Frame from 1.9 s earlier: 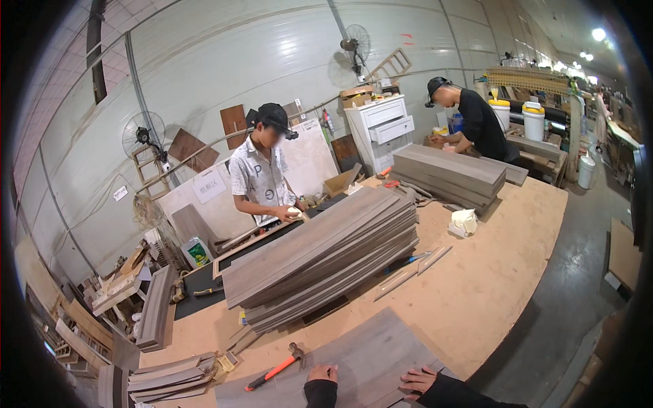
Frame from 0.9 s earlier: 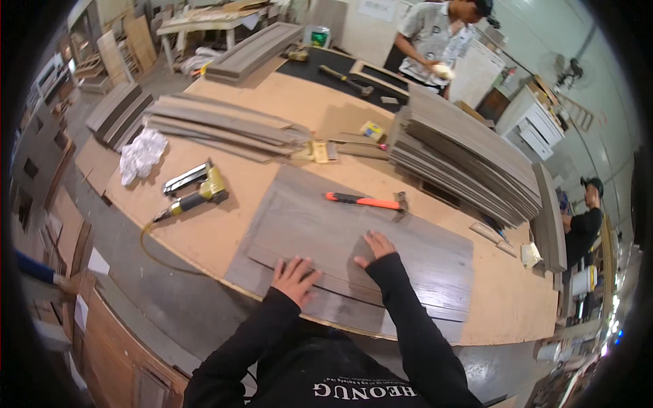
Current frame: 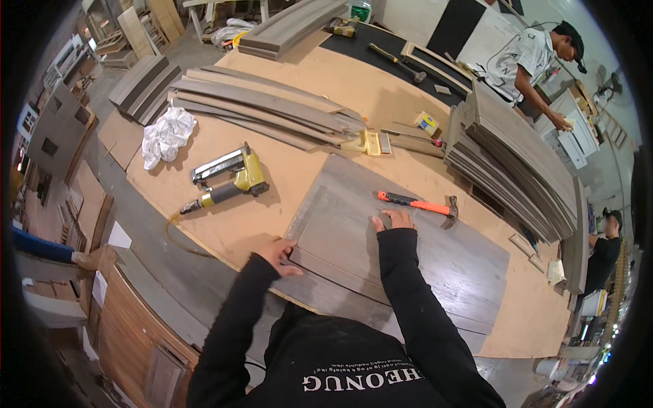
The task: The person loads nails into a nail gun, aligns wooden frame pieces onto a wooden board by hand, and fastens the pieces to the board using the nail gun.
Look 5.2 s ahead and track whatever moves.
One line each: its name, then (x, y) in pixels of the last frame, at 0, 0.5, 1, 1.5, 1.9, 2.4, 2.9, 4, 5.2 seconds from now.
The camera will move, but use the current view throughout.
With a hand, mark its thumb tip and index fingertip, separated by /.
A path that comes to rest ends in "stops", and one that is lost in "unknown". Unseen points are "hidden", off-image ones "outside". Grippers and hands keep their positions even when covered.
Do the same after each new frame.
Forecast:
yellow pneumatic nail gun: (237, 177) (252, 186) (272, 258) (273, 256) (271, 248) (287, 224) (308, 208) (315, 171) (336, 169)
left hand: (296, 268)/(287, 241) (248, 202)/(246, 173) (279, 270)/(271, 259) (279, 268)/(269, 253) (278, 262)/(271, 245) (294, 237)/(289, 222) (311, 219)/(306, 201) (319, 186)/(310, 170) (346, 185)/(335, 176)
right hand: (377, 221)/(387, 213) (378, 212)/(389, 192) (341, 258)/(337, 225) (342, 256)/(338, 223) unknown

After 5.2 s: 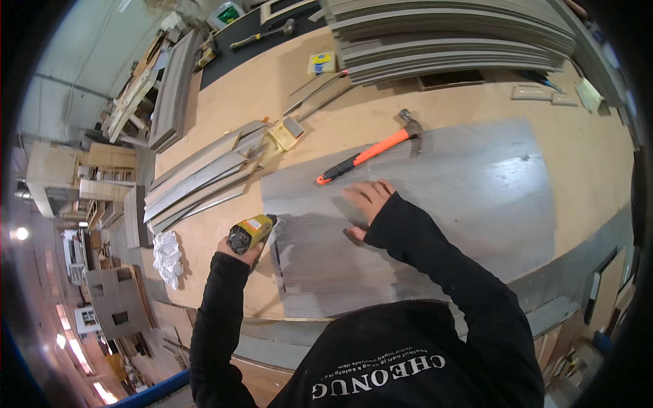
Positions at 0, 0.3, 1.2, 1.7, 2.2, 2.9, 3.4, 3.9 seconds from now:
yellow pneumatic nail gun: (251, 233) (287, 299) (425, 316) (486, 302) (541, 279) (570, 265) (586, 232) (585, 231)
left hand: (260, 245)/(253, 240) (303, 314)/(291, 295) (438, 329)/(421, 316) (494, 303)/(483, 299) (546, 287)/(537, 280) (574, 276)/(565, 263) (589, 245)/(583, 232) (588, 244)/(582, 228)
right hand: (357, 229)/(351, 194) (461, 242)/(481, 194) (559, 224)/(564, 205) (572, 224)/(571, 218) (572, 225)/(571, 218) (574, 214)/(574, 207) (578, 196)/(577, 191) (575, 193)/(574, 187)

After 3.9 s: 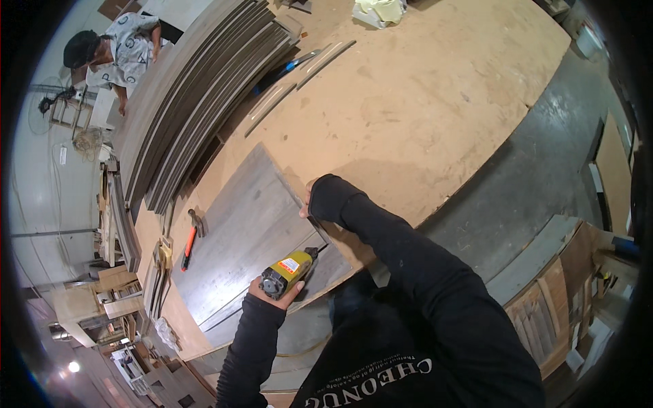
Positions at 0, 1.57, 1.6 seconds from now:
yellow pneumatic nail gun: (288, 272) (264, 218) (264, 217)
left hand: (300, 286)/(285, 269) (274, 232)/(264, 219) (273, 232)/(263, 218)

